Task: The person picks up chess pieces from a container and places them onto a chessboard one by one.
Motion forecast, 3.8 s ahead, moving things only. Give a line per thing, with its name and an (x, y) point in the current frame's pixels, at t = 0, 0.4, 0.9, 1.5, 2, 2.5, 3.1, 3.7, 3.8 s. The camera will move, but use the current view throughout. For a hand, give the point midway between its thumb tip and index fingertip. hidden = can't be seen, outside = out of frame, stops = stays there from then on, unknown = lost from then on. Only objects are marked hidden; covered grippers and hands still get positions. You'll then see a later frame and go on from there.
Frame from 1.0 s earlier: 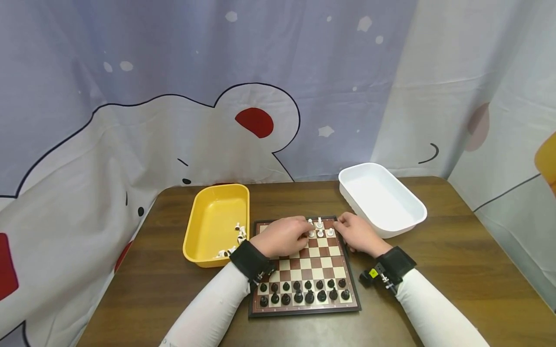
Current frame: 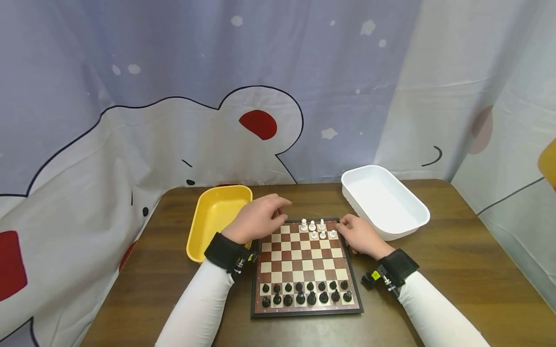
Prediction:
left hand: (286, 210) (261, 201) (236, 203) (241, 219) (245, 223) (247, 229) (246, 228) (241, 223) (240, 221)

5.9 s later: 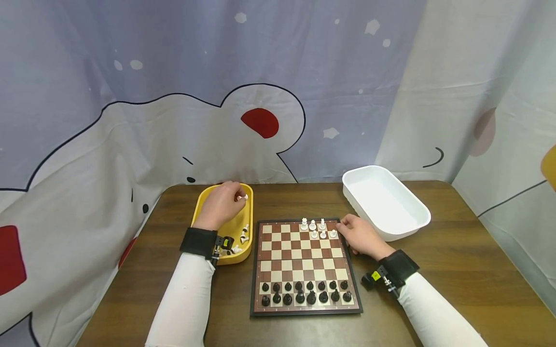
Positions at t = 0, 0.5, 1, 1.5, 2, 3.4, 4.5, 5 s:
white chess rook: (243, 198) (245, 198) (264, 200) (282, 203) (306, 208) (333, 221) stops
left hand: (242, 197) (245, 197) (263, 201) (281, 203) (304, 207) (328, 216) stops

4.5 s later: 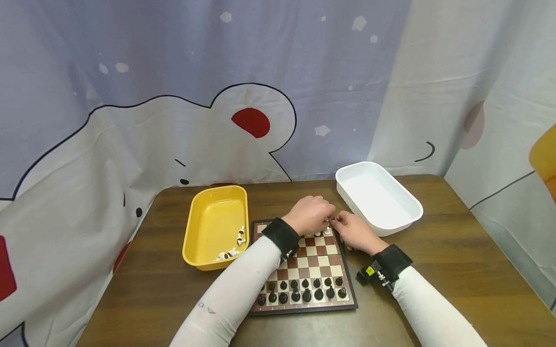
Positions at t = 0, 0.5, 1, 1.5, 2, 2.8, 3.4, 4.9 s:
left hand: (324, 218) (323, 218) (321, 211) (292, 198) (261, 203) (239, 219) (239, 221) (239, 227)

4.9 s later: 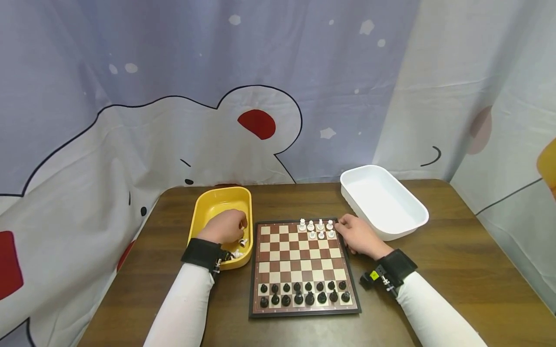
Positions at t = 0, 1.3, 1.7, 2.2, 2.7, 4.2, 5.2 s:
white chess pawn: hidden (245, 207) (251, 203) (272, 207) (293, 220) (303, 235) (303, 235)
left hand: (242, 228) (244, 205) (253, 203) (273, 208) (291, 219) (301, 231) (266, 210)

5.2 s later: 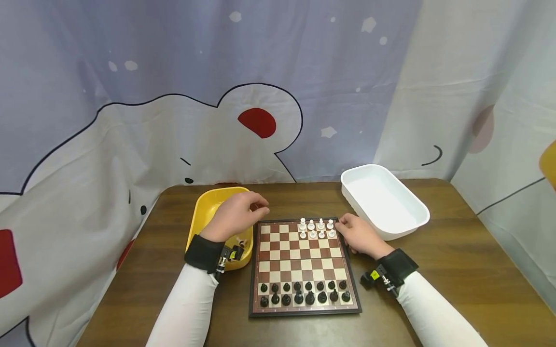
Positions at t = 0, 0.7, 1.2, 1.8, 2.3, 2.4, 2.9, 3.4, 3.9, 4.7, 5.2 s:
left hand: (267, 210) (243, 225) (240, 234) (238, 231) (241, 238) (240, 238) (234, 238) (232, 237) (227, 238) (223, 225) (240, 210)

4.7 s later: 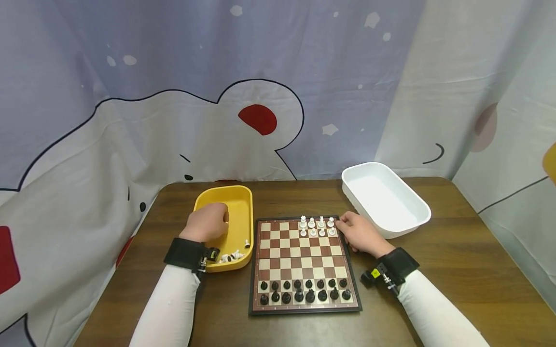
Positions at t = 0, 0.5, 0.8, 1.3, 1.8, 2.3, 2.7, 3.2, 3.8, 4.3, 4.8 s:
white chess pawn: hidden (238, 209) (251, 206) (276, 213) (288, 216) (293, 226) (294, 232) stops
left hand: (223, 223) (240, 208) (252, 207) (276, 212) (288, 215) (292, 223) (293, 226) (294, 228) (290, 222) (278, 211) (257, 210)

